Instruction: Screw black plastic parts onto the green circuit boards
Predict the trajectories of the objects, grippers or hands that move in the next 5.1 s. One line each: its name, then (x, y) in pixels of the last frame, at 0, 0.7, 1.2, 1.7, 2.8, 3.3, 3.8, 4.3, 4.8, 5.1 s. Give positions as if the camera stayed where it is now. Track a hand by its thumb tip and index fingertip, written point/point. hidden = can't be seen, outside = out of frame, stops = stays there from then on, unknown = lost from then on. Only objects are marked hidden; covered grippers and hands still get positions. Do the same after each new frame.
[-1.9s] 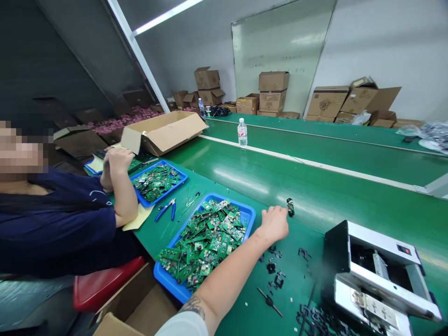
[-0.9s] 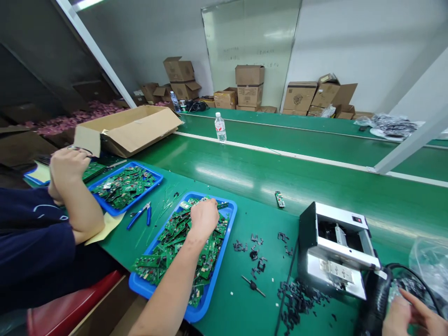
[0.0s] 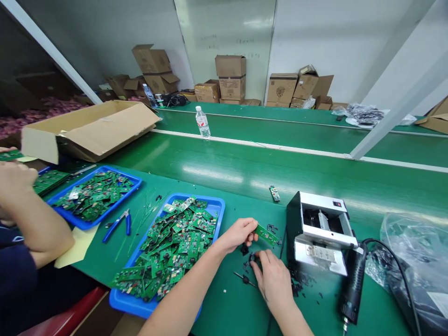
green circuit board: (266, 235) (253, 235) (253, 255) (254, 258) (270, 248) (276, 251) (286, 252) stops
black electric screwdriver: (354, 284) (354, 284) (354, 284) (354, 284) (354, 284) (354, 284) (381, 287) outside (415, 270) (407, 266)
small black plastic part: hidden (258, 253) (262, 261) (262, 265) (281, 253) (287, 254) (297, 256) stops
left hand: (260, 222)/(255, 233) (259, 225)/(255, 234) (256, 262)/(259, 254) (255, 267)/(261, 259) (278, 252)/(277, 250) (287, 253)/(282, 252) (298, 256)/(290, 253) stops
right hand: (255, 259)/(257, 261) (266, 258)/(257, 254) (266, 259)/(262, 259) (266, 263)/(261, 265) (373, 272)/(369, 264) (376, 290)/(380, 292) (368, 274)/(365, 268) outside/(438, 268) outside/(369, 257) outside/(365, 255)

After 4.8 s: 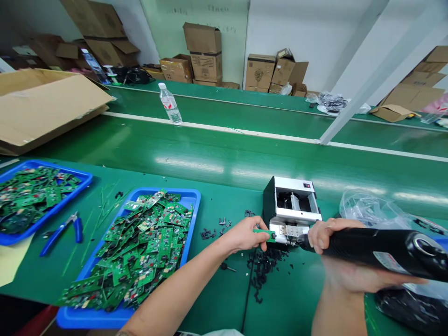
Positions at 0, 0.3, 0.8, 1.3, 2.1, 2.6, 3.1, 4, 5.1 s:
green circuit board: (265, 234) (264, 233) (264, 234) (265, 234) (265, 234) (265, 234) (266, 234) (266, 236) (249, 229)
black electric screwdriver: (371, 248) (367, 246) (356, 237) (339, 226) (369, 244) (365, 253) (355, 252) (352, 251) (323, 254)
left hand: (271, 237)/(266, 234) (271, 237)/(267, 235) (271, 238)/(268, 234) (271, 237)/(268, 234) (271, 236)/(267, 235) (270, 238)/(267, 235) (270, 238)/(268, 234) (269, 240)/(268, 235) (259, 233)/(254, 235)
right hand: (423, 283)/(330, 231) (415, 275)/(327, 229) outside/(334, 215) (397, 251)/(303, 212) outside/(334, 225) (443, 294)/(322, 234) (432, 289)/(318, 225) (422, 290)/(308, 230) (326, 242)/(332, 242)

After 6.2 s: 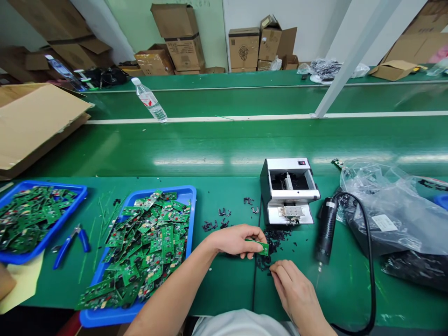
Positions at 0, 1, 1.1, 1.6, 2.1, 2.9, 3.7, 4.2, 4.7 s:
green circuit board: (259, 247) (269, 258) (269, 258) (270, 257) (267, 245) (266, 217) stops
black electric screwdriver: (326, 231) (326, 231) (326, 231) (326, 231) (326, 231) (378, 234) (368, 215) (361, 221) (341, 203)
left hand: (264, 249)/(264, 249) (273, 260)/(271, 254) (273, 259)/(274, 256) (274, 257)/(272, 256) (273, 245)/(269, 244) (269, 217)/(264, 216) (269, 217)/(265, 217) (270, 218)/(267, 219) (271, 218)/(268, 222)
right hand: (277, 273)/(271, 274) (282, 267)/(275, 265) (283, 266)/(278, 266) (284, 263)/(281, 263) (298, 253)/(295, 251) (374, 233)/(362, 220) (447, 247)/(326, 200) outside/(326, 202) (418, 223)/(302, 190)

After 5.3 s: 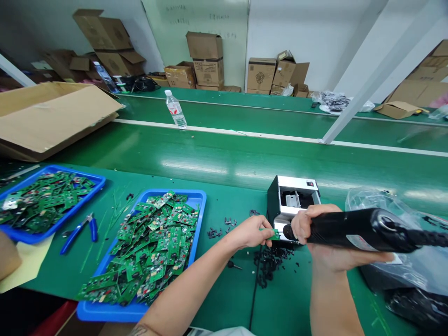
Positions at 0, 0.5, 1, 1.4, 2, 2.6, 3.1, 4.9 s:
green circuit board: (273, 234) (273, 234) (273, 235) (272, 235) (272, 234) (273, 234) (272, 237) (254, 173)
black electric screwdriver: (346, 231) (377, 246) (363, 240) (368, 241) (361, 240) (359, 240) (366, 242) (324, 252)
left hand: (276, 232)/(272, 235) (275, 233)/(270, 235) (274, 233)/(272, 235) (274, 233)/(272, 235) (275, 233)/(271, 235) (275, 233)/(272, 235) (277, 236)/(273, 236) (219, 285)/(232, 282)
right hand: (415, 267)/(311, 216) outside/(336, 228) (426, 276)/(325, 223) outside/(334, 225) outside/(326, 223) (432, 285)/(316, 226) outside/(335, 223) (270, 256)/(265, 247)

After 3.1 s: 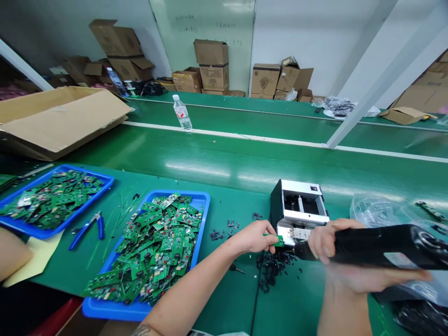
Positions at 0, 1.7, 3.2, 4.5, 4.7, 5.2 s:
green circuit board: (276, 240) (259, 176) stops
black electric screwdriver: (371, 247) (328, 258) stops
left hand: (280, 240)/(275, 240) (224, 285)/(235, 283) (244, 249)/(243, 244) (246, 255)/(250, 250) (245, 255)/(250, 251) (249, 251)/(250, 248)
right hand: outside/(339, 228) (272, 259)/(268, 251) (252, 246)/(252, 252) (256, 249)/(256, 260) (257, 251)/(256, 261) (259, 248)/(255, 255)

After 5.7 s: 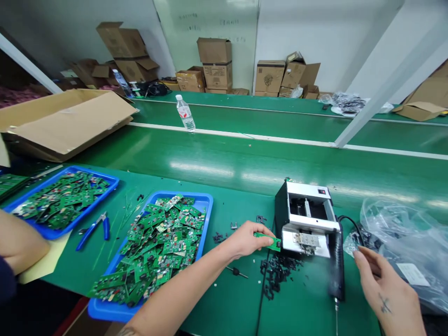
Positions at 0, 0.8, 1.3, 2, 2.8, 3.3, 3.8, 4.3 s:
green circuit board: (268, 241) (271, 242) (271, 243) (276, 243) stops
black electric screwdriver: (337, 264) (354, 265) (362, 266) (432, 280) (379, 252) (362, 244) (355, 244) (349, 242)
small black plastic part: (278, 245) (282, 245) (282, 247) (286, 245) stops
left hand: (274, 242)/(273, 242) (278, 243)/(277, 243) (278, 244)/(276, 245) (281, 242)/(277, 242) stops
right hand: (351, 255)/(355, 251) (346, 252)/(348, 250) (352, 255)/(353, 246) outside (447, 296)/(352, 222) outside/(357, 210) (441, 284)/(345, 211) (418, 281)/(329, 215)

